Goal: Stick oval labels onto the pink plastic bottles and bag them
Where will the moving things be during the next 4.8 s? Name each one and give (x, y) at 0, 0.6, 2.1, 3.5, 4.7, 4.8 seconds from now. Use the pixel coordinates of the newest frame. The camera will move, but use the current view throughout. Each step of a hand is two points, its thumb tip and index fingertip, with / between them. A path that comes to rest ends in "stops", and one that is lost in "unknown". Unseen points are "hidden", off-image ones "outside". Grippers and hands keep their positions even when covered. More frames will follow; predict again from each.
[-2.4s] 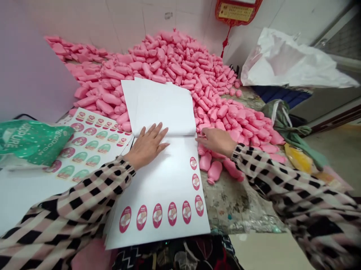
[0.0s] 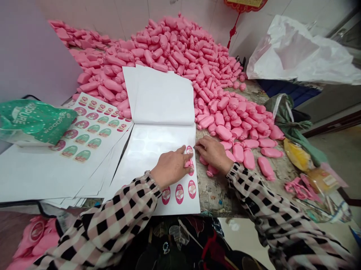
small metal blade: (195, 148) (195, 148) (195, 149) (198, 143) (176, 174) (177, 173)
pink plastic bottle: (187, 163) (187, 164) (187, 166) (187, 167) (170, 173) (170, 174)
pink oval label: (190, 150) (190, 150) (190, 150) (193, 144) (170, 174) (170, 174)
left hand: (192, 169)/(193, 156) (191, 170)/(193, 155) (193, 174)/(196, 158) (193, 174)/(196, 157) (161, 151)/(181, 159) (161, 152)/(182, 160)
right hand: (197, 147)/(197, 148) (195, 148)/(195, 149) (195, 149)/(196, 150) (199, 141)/(203, 143) (176, 172)/(179, 174) (177, 172)/(180, 175)

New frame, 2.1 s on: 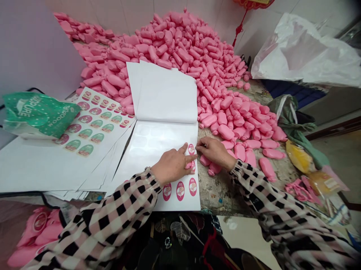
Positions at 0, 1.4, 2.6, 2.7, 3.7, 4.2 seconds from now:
small metal blade: (197, 148) (200, 141) (178, 170) (179, 170) (221, 170) (223, 173)
pink plastic bottle: (189, 164) (188, 165) (173, 170) (172, 171) hidden hidden
pink oval label: (191, 149) (196, 142) (173, 170) (173, 170) hidden hidden
left hand: (194, 172)/(198, 156) (195, 172)/(198, 155) (165, 147)/(184, 157) (165, 149)/(184, 158) unknown
right hand: (198, 147)/(198, 148) (201, 139)/(205, 142) (179, 169)/(182, 172) (179, 169)/(183, 172) (220, 171)/(214, 165) (215, 178)/(211, 166)

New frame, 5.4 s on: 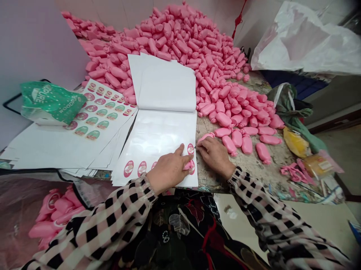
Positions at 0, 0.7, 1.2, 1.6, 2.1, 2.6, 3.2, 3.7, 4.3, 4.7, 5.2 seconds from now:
small metal blade: (197, 147) (198, 145) (197, 147) (197, 149) (194, 149) (194, 148) (187, 153) (181, 159) (183, 160) (192, 159) (213, 151)
pink plastic bottle: (187, 165) (188, 166) (188, 165) (188, 166) (188, 167) (188, 169) (170, 159) (172, 161) (173, 161) (178, 163) (103, 183)
pink oval label: (191, 149) (191, 149) (191, 149) (191, 149) (190, 149) (190, 149) (181, 154) (174, 160) (176, 163) (180, 161) hidden
left hand: (191, 169)/(193, 156) (192, 169)/(193, 156) (191, 169)/(193, 157) (191, 169)/(193, 157) (192, 173)/(196, 158) (193, 173)/(197, 159) (166, 137)/(182, 145) (165, 138)/(185, 146) (180, 146)/(183, 149) (179, 147)/(183, 148) (128, 165)/(130, 161)
right hand: (199, 147)/(198, 148) (200, 146)/(198, 147) (200, 147)/(198, 148) (200, 149)/(197, 149) (196, 149)/(197, 151) (195, 145)/(198, 149) (190, 151)/(194, 154) (180, 159)/(184, 162) (183, 160)/(186, 163) (183, 163)/(191, 156) (211, 152)/(206, 146)

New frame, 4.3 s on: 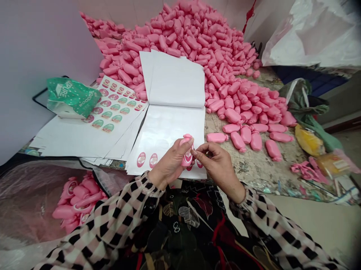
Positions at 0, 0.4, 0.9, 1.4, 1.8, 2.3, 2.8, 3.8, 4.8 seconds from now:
small metal blade: (193, 152) (202, 151) (222, 146) (226, 145) (213, 174) (210, 168) (207, 158) (204, 161) (202, 157)
pink plastic bottle: (186, 151) (190, 153) (125, 165) hidden hidden hidden hidden hidden hidden
pink plastic bottle: (217, 137) (217, 137) (216, 138) (214, 141) (201, 185) (184, 168) (196, 181) (195, 183) (195, 185)
left hand: (191, 138)/(194, 141) (191, 139)/(193, 141) (144, 153)/(144, 150) unknown
right hand: (194, 151)/(196, 155) (193, 155)/(200, 149) (220, 147)/(214, 140) (219, 148)/(215, 140) (211, 180)/(206, 175) (203, 171)/(210, 172) (210, 159)/(207, 160) (206, 162)/(204, 164) (203, 156)/(209, 160)

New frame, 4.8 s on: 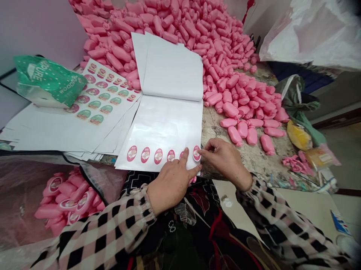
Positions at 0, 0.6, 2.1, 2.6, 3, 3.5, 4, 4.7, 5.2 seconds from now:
small metal blade: (200, 151) (190, 158) (195, 167) (223, 154) (244, 146) (195, 163) (190, 156) (189, 160) (184, 159)
pink plastic bottle: (193, 179) (176, 163) (182, 165) hidden hidden hidden hidden hidden hidden
pink plastic bottle: (235, 136) (235, 136) (235, 136) (237, 135) (230, 138) (173, 182) (180, 181) hidden hidden
pink oval label: (197, 154) (185, 159) (182, 172) hidden hidden hidden hidden hidden hidden
left hand: (189, 178)/(201, 164) (170, 140)/(187, 147) (190, 158)/(189, 154) unknown
right hand: (201, 151)/(207, 154) (194, 158)/(197, 161) (191, 170)/(193, 168) (235, 143)/(241, 137) (236, 145)/(239, 140) (199, 165)/(192, 163) (193, 156)/(194, 157) (192, 161)/(191, 162) (186, 158)/(192, 162)

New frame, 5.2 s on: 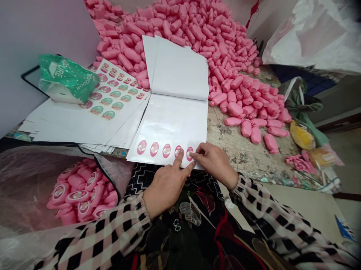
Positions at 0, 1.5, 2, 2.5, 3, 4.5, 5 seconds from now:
small metal blade: (191, 154) (181, 163) (196, 157) (256, 128) hidden (184, 154) (181, 153)
pink plastic bottle: (246, 128) (246, 128) (246, 128) (247, 127) (241, 127) (174, 178) (174, 178)
pink oval label: (190, 154) (178, 161) (177, 164) hidden hidden hidden hidden
left hand: (183, 177)/(194, 161) (171, 139)/(188, 145) (187, 155)/(185, 150) unknown
right hand: (193, 153)/(198, 157) (184, 164)/(187, 166) (191, 163)/(197, 160) (249, 129)/(253, 128) (240, 130)/(232, 130) (187, 154)/(186, 156) (182, 151)/(187, 155)

